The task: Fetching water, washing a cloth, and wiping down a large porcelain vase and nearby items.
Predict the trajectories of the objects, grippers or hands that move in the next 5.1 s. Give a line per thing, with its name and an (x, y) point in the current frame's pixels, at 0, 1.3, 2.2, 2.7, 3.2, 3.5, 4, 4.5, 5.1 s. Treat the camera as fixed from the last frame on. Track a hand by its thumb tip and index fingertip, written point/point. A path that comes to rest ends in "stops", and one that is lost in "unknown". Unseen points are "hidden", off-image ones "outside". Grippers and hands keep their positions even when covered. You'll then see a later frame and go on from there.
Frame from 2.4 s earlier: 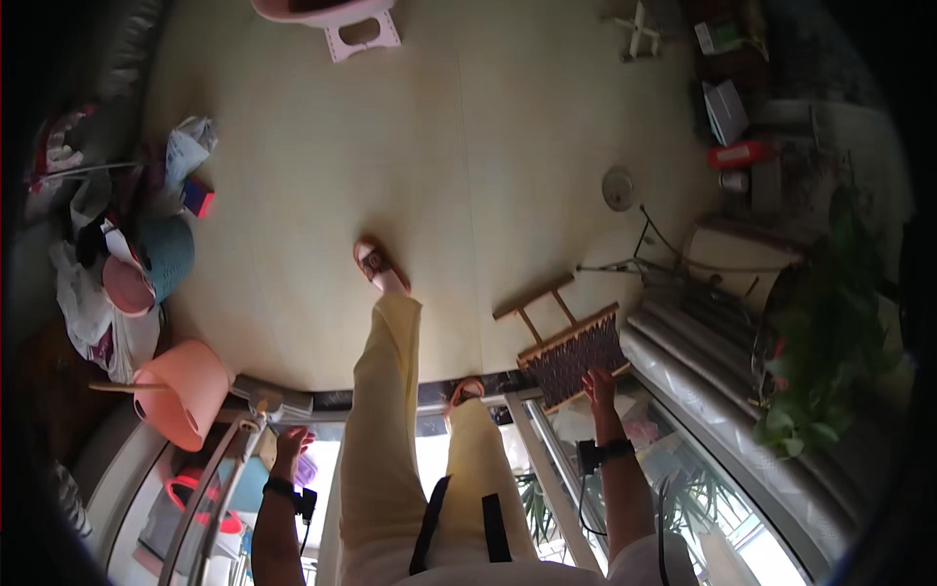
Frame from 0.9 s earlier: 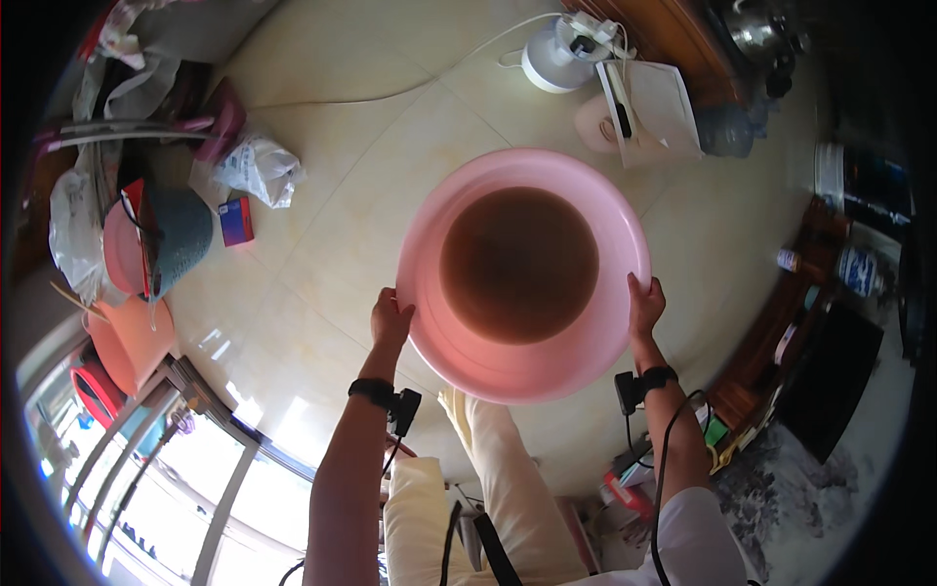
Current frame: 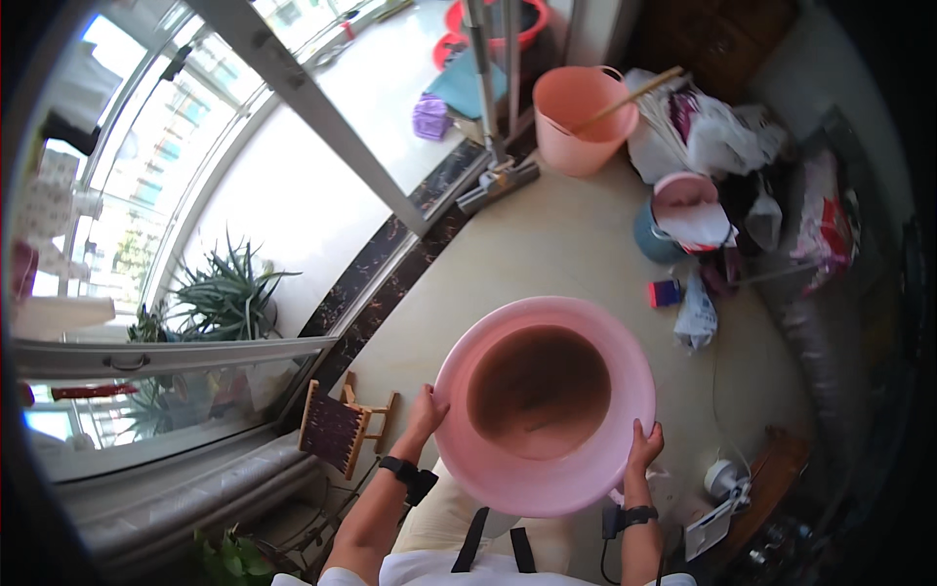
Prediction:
large pink basin with printed logo: (543, 406) (245, 202) (308, 39) outside outside outside outside outside outside
left hand: (448, 403)/(434, 390) (211, 272)/(210, 279) (265, 65)/(263, 69) (333, 8)/(331, 12) outside outside outside outside outside
right hand: (638, 420)/(645, 420) (284, 137)/(297, 132) (351, 13)/(359, 12) outside outside outside outside outside outside

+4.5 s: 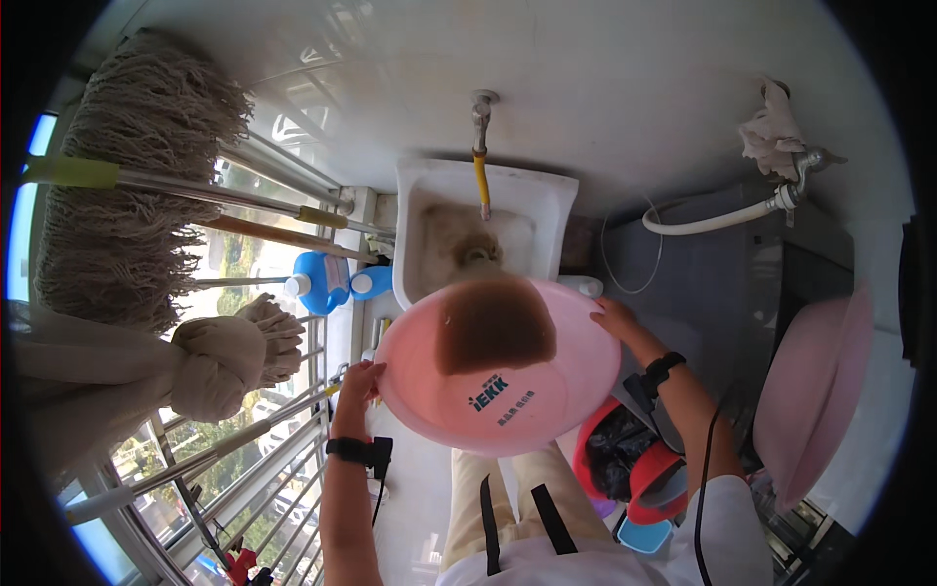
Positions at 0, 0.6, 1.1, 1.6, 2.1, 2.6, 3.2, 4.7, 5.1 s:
large pink basin with printed logo: (496, 365) (485, 341) (482, 333) (480, 299) (471, 297) (480, 295) (506, 303) (441, 301) (448, 309)
red tap lever: (482, 113) (482, 113) (482, 113) (482, 113) (482, 113) (491, 114) (502, 123) stops
left hand: (383, 362)/(385, 367) (361, 268)/(363, 274) (366, 227)/(369, 242) (367, 307)/(357, 292) (380, 323)/(376, 310) (383, 326)/(382, 315) (403, 315)/(400, 306) (379, 366)/(369, 356) (372, 349)/(363, 340)
right hand: (592, 315)/(596, 300) (578, 310)/(580, 315) (578, 314)/(573, 317) (590, 296)/(602, 276) (486, 141)/(505, 113) (502, 130)/(487, 97) (613, 325)/(617, 318) (464, 395)/(460, 377) (468, 422)/(462, 394)

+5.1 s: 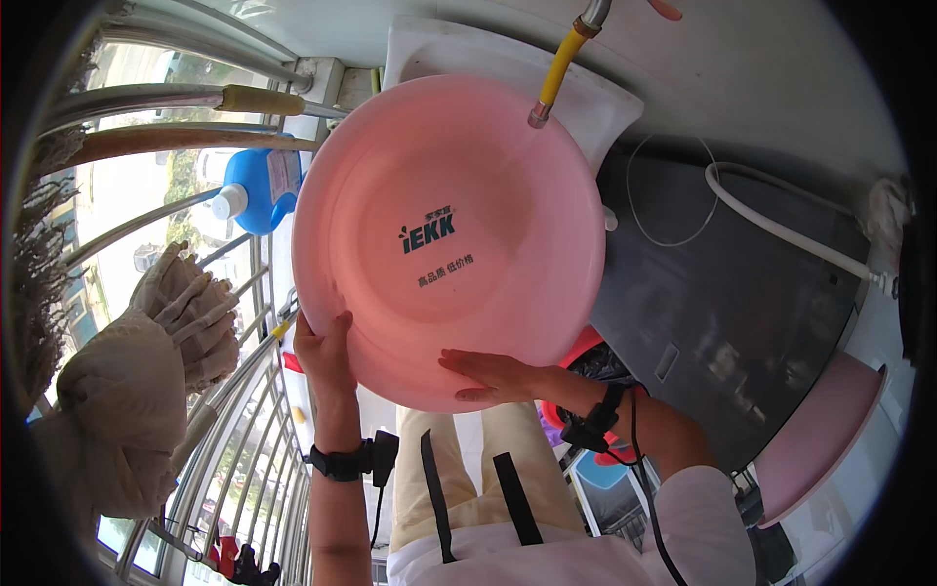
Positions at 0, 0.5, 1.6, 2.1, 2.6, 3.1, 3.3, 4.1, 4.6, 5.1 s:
large pink basin with printed logo: (448, 243) (437, 262) (478, 243) (465, 245) (466, 247) (466, 245) (468, 244) (464, 250) (482, 255) (488, 222)
red tap lever: (665, 9) (665, 9) (665, 9) (665, 9) (665, 9) (665, 9) (650, 6) outside stops
left hand: (339, 312)/(323, 292) (380, 373)/(350, 358) (403, 359)/(363, 329) (392, 353)/(371, 331) (381, 343)/(363, 321) (376, 333)/(360, 308) (375, 328)/(358, 301) (368, 342)/(350, 315) (370, 337)/(359, 307) (369, 310)/(351, 278)
right hand: (467, 396)/(455, 354) (459, 416)/(442, 378) (513, 357)/(511, 337) (569, 229)/(551, 207) (566, 231)/(554, 211) (677, 57)/(705, 18) (632, 37)/outside (439, 242)/(438, 216) (611, 263)/(626, 249) (603, 252)/(614, 242)

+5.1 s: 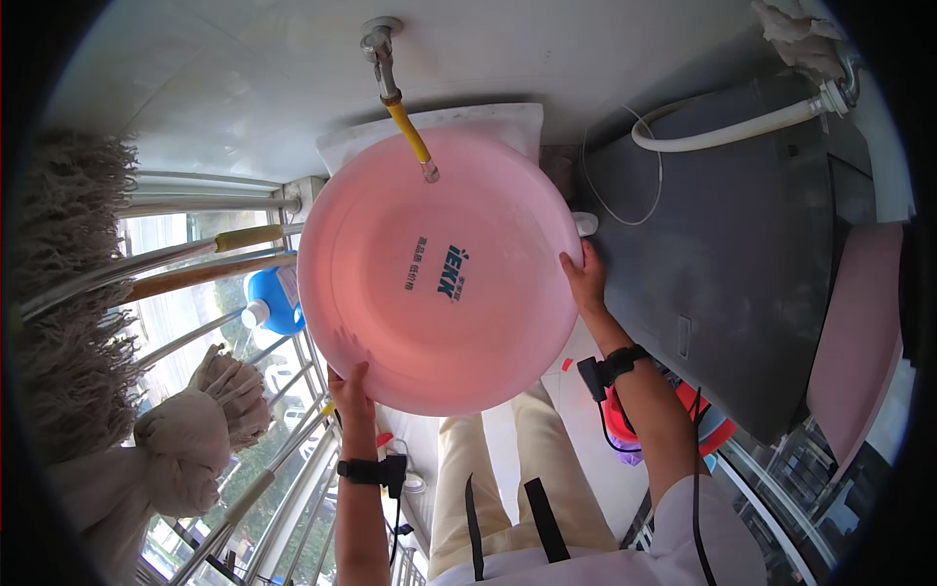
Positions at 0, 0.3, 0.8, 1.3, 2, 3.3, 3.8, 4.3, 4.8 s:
large pink basin with printed logo: (441, 272) (442, 306) (403, 290) (423, 315) (425, 293) (422, 304) (438, 294) (478, 290) (424, 298)
left hand: (366, 368)/(349, 348) (362, 397)/(342, 372) (336, 393)/(315, 374) (345, 399)/(333, 383) (413, 402)/(395, 391) (376, 394)/(364, 380) (367, 379)/(357, 365) (379, 365)/(369, 343) (297, 316)/(292, 288)
right hand: (566, 257)/(575, 243) (565, 298)/(573, 281) (529, 270)/(538, 253) (540, 338)/(553, 328) (509, 264)/(504, 259) (542, 291)/(526, 281) (549, 230)/(554, 208) (611, 272)/(618, 256) (546, 287)/(554, 266)

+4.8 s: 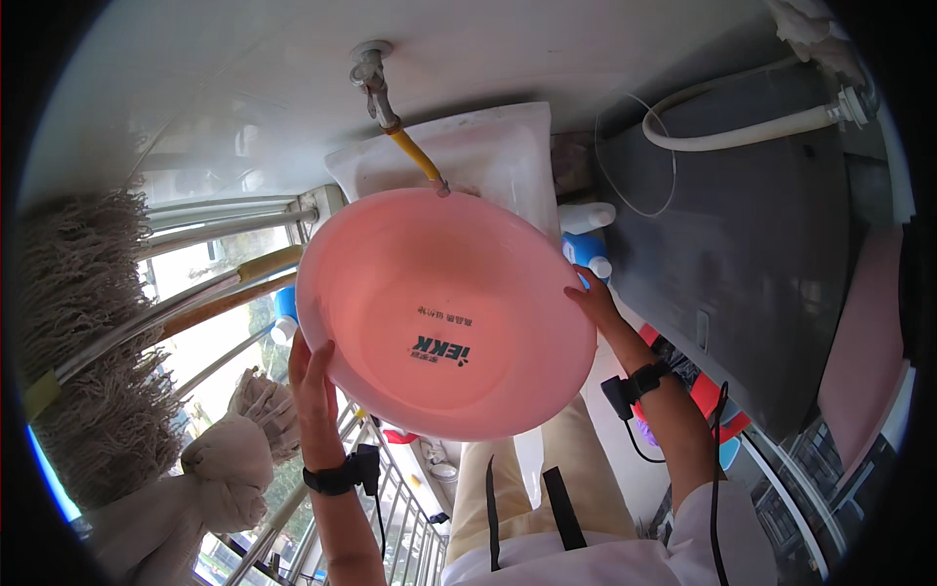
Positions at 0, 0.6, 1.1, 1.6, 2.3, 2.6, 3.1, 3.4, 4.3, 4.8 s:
large pink basin with printed logo: (447, 314) (435, 336) (444, 336) (574, 430) (741, 430) (749, 413) stops
smaller pink basin: (864, 352) (864, 352) (864, 352) (864, 352) (864, 352) (864, 352) (861, 312) (844, 312) (693, 559) (663, 577)
white cloth: hidden hidden (860, 362) (860, 362) (860, 362) (860, 362) (860, 362) (856, 368) (685, 575) (659, 585)
left hand: (327, 343)/(319, 314) (299, 244)/(314, 246) (283, 322)/(298, 296) (481, 445)/(491, 419) (727, 474)/(732, 444) (799, 461)/(804, 420) (903, 284)/(884, 238) (898, 289)/(888, 249) (728, 543)/(735, 531) (697, 558)/(700, 549)
right hand: (568, 285)/(574, 263) (551, 312)/(549, 300) (562, 336)/(565, 329) (628, 458)/(636, 445) (703, 481)/(698, 476) (741, 464)/(742, 452) (876, 373)/(876, 364) (870, 380)/(868, 376) outside outside

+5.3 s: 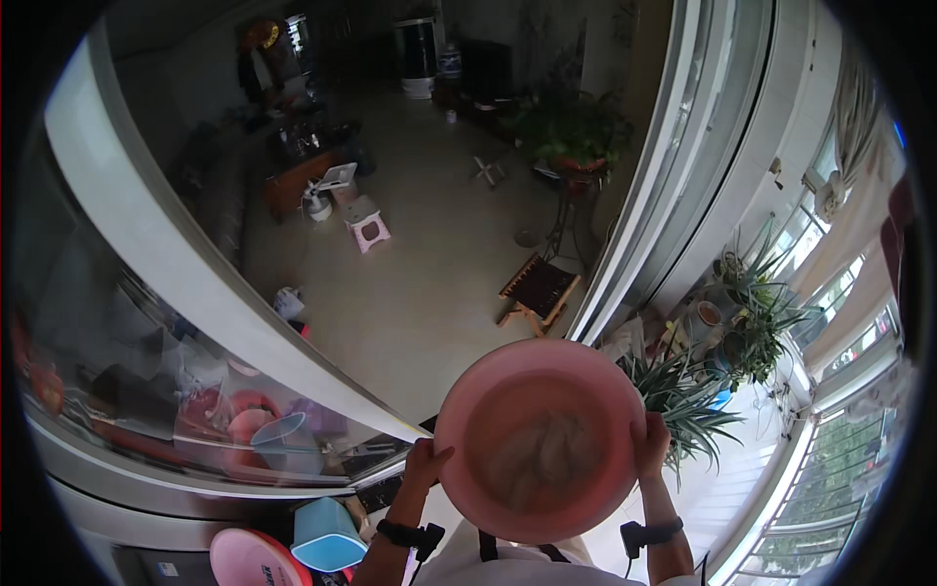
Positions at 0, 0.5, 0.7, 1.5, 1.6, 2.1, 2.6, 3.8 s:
smaller pink basin: (540, 439) (489, 300) (461, 259) (379, 193) (374, 192) (362, 198) (359, 205) (353, 200)
white cloth: (542, 454) (492, 311) (461, 274) (379, 199) (374, 199) (362, 205) (360, 211) (361, 188)
left hand: (449, 450)/(443, 449) (423, 328)/(410, 336) (403, 289)/(392, 299) (347, 219)/(341, 222) (345, 217)/(338, 220) (339, 219)/(333, 221) (345, 225)/(341, 229) (353, 191)/(357, 190)
right hand: (637, 419)/(640, 421) (549, 254)/(552, 253) (514, 216)/(518, 215) (407, 160)/(410, 158) (400, 161)/(403, 159) (382, 174)/(385, 173) (373, 181)/(375, 180) (353, 174)/(354, 178)

